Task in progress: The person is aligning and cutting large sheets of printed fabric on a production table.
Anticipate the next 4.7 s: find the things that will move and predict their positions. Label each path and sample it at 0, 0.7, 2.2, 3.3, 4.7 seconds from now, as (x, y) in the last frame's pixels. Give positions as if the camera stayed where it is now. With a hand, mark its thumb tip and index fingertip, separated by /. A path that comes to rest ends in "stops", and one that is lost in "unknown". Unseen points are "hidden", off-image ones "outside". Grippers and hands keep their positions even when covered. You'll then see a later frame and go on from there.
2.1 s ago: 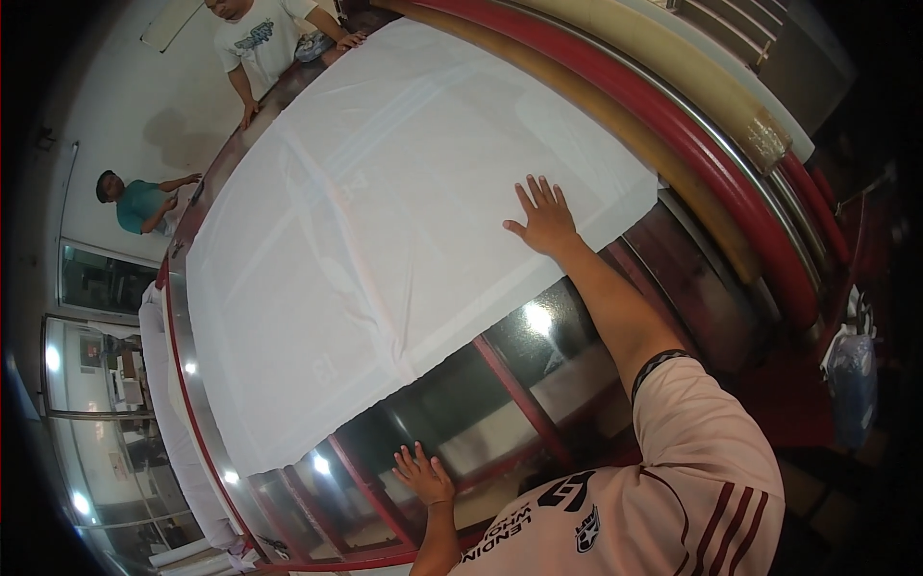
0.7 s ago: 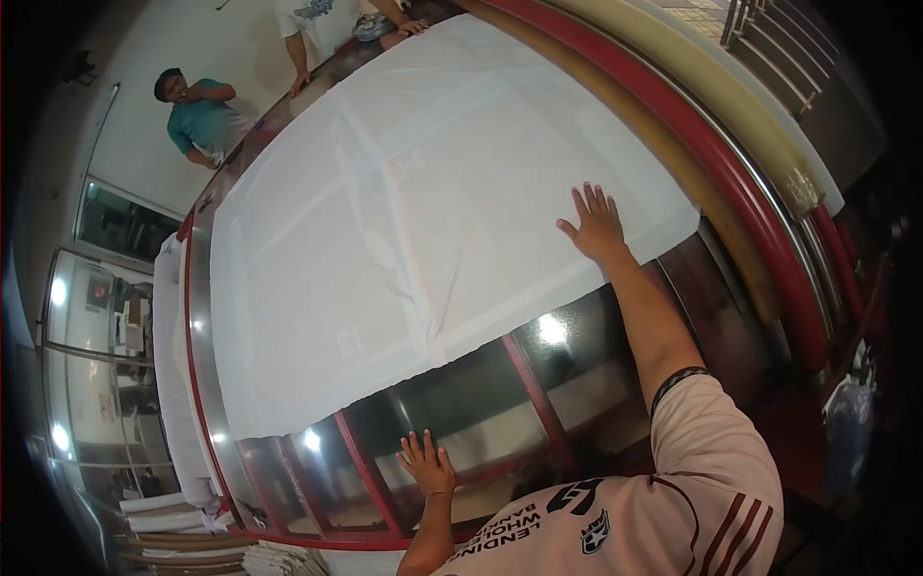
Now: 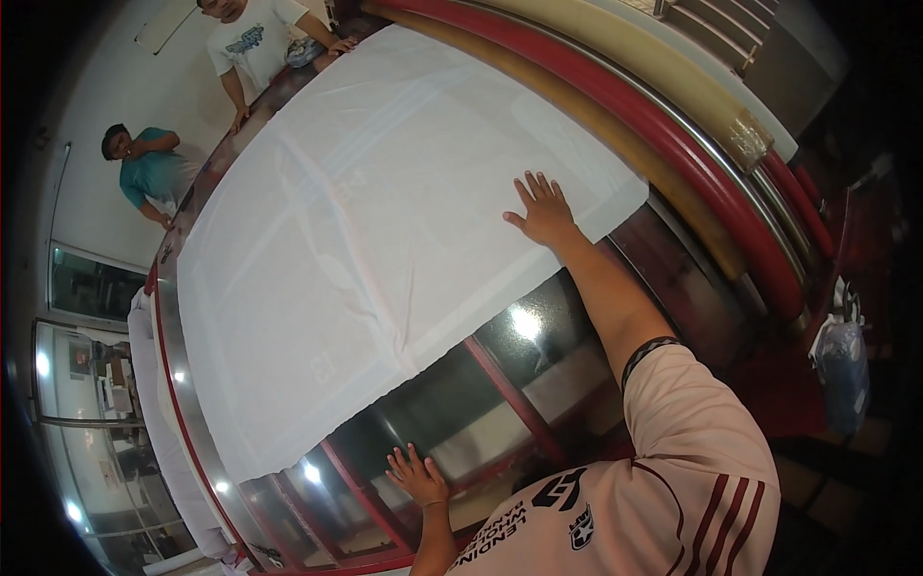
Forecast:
large white fabric sheet: (387, 238) (387, 238) (387, 238) (387, 238) (337, 278)
left hand: (427, 459)/(409, 445) (428, 457)/(409, 443) outside (263, 441)/(250, 434) (274, 454)/(256, 443)

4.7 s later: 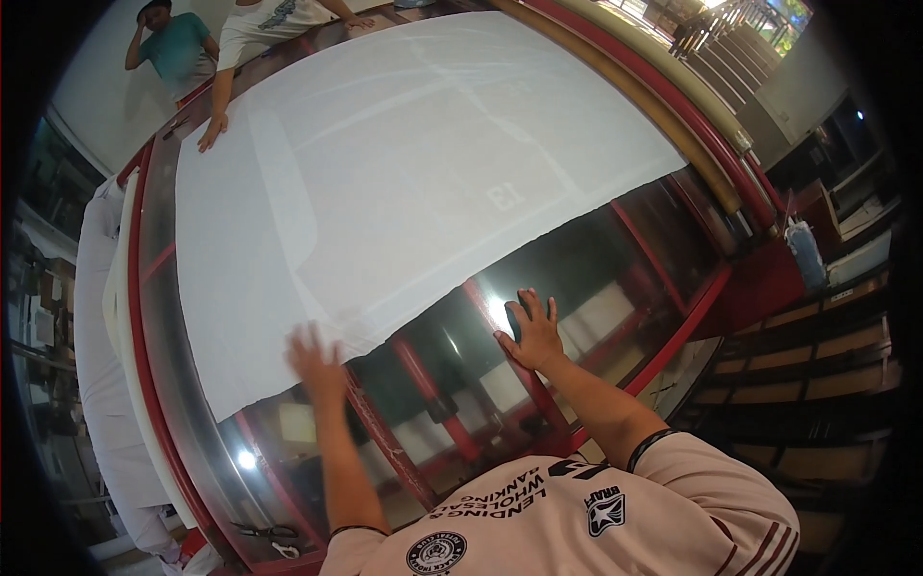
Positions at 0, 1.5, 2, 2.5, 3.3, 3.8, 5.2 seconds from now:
large white fabric sheet: (404, 187) (400, 177) (404, 145) stops
blue plastic-wrapped block weight: (805, 253) (805, 253) (805, 253) (805, 253) (805, 253) (805, 253) (375, 189)
left hand: (334, 345)/(308, 325) (371, 355)/(366, 349) (348, 357)/(325, 341) (366, 355)/(341, 335) (357, 347)/(340, 333) (518, 340)/(496, 323) (424, 318)/(398, 306)
right hand: (499, 334)/(511, 303) (548, 236)/(543, 231) (540, 254)/(535, 238) (523, 268)/(532, 241) (689, 405)/(709, 390) (796, 264)/(820, 251) (365, 198)/(391, 160)

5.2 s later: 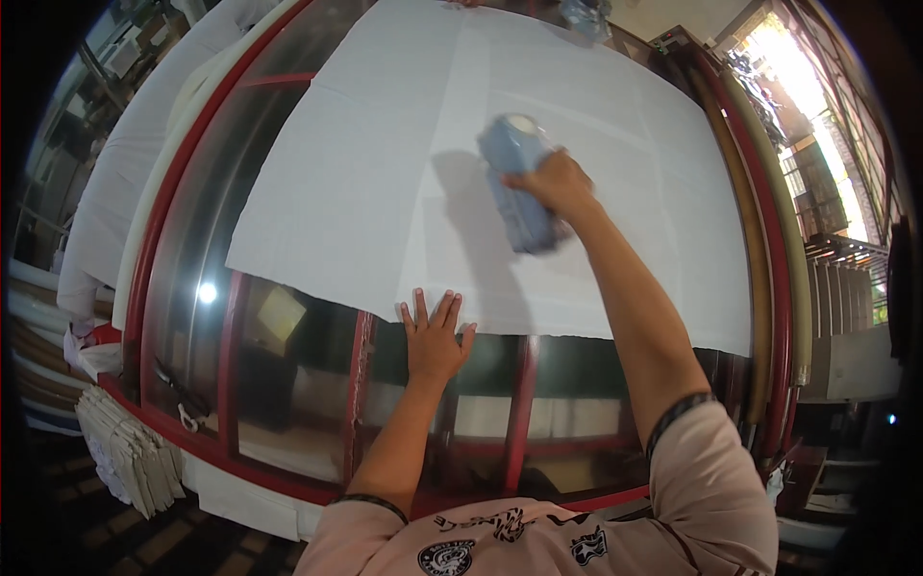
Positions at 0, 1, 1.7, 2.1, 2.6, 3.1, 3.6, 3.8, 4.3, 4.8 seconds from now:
blue plastic-wrapped block weight: (522, 184) (476, 150) stops
white paper roll: (183, 140) (183, 140) (183, 140) (183, 140) (183, 140) (183, 140) (183, 140) (183, 140) (183, 140) (183, 166)
left hand: (470, 326)/(456, 297) (463, 318)/(453, 287) (459, 462)/(454, 429) (354, 453)/(347, 420) (205, 405)/(188, 380) (204, 407)/(187, 382) (205, 409)/(190, 383) (203, 414)/(189, 385) (117, 315)/(128, 317) (124, 304)/(140, 296)
right hand: (510, 185)/(554, 171) (584, 477)/(613, 454) outside (563, 543)/(571, 539) (411, 483)/(436, 465) (394, 481)/(439, 458) (399, 474)/(446, 461) (380, 451)/(431, 458) (363, 451)/(413, 462) unknown

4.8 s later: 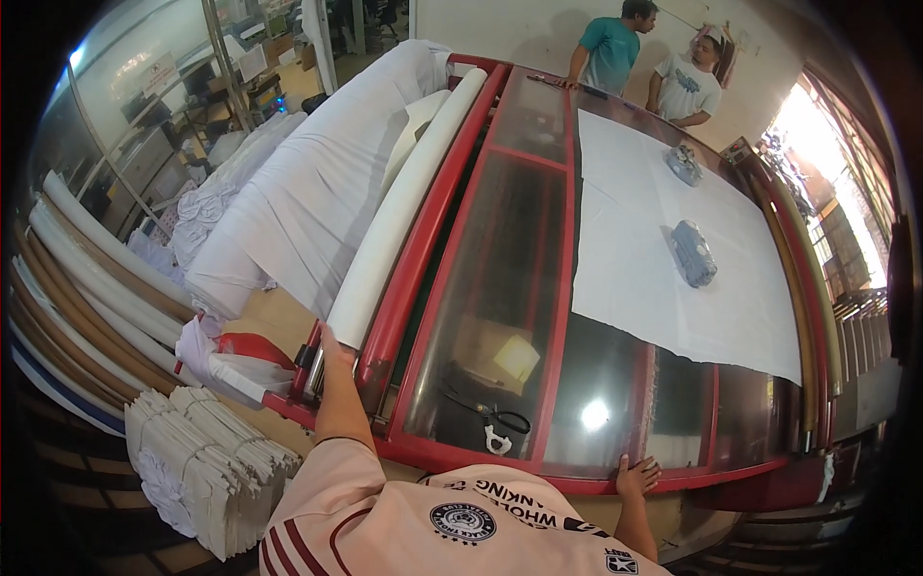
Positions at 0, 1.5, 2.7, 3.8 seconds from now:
left hand: (319, 319)/(338, 316) (332, 324)/(341, 323) (336, 332)/(332, 329) (381, 351)/(380, 343)

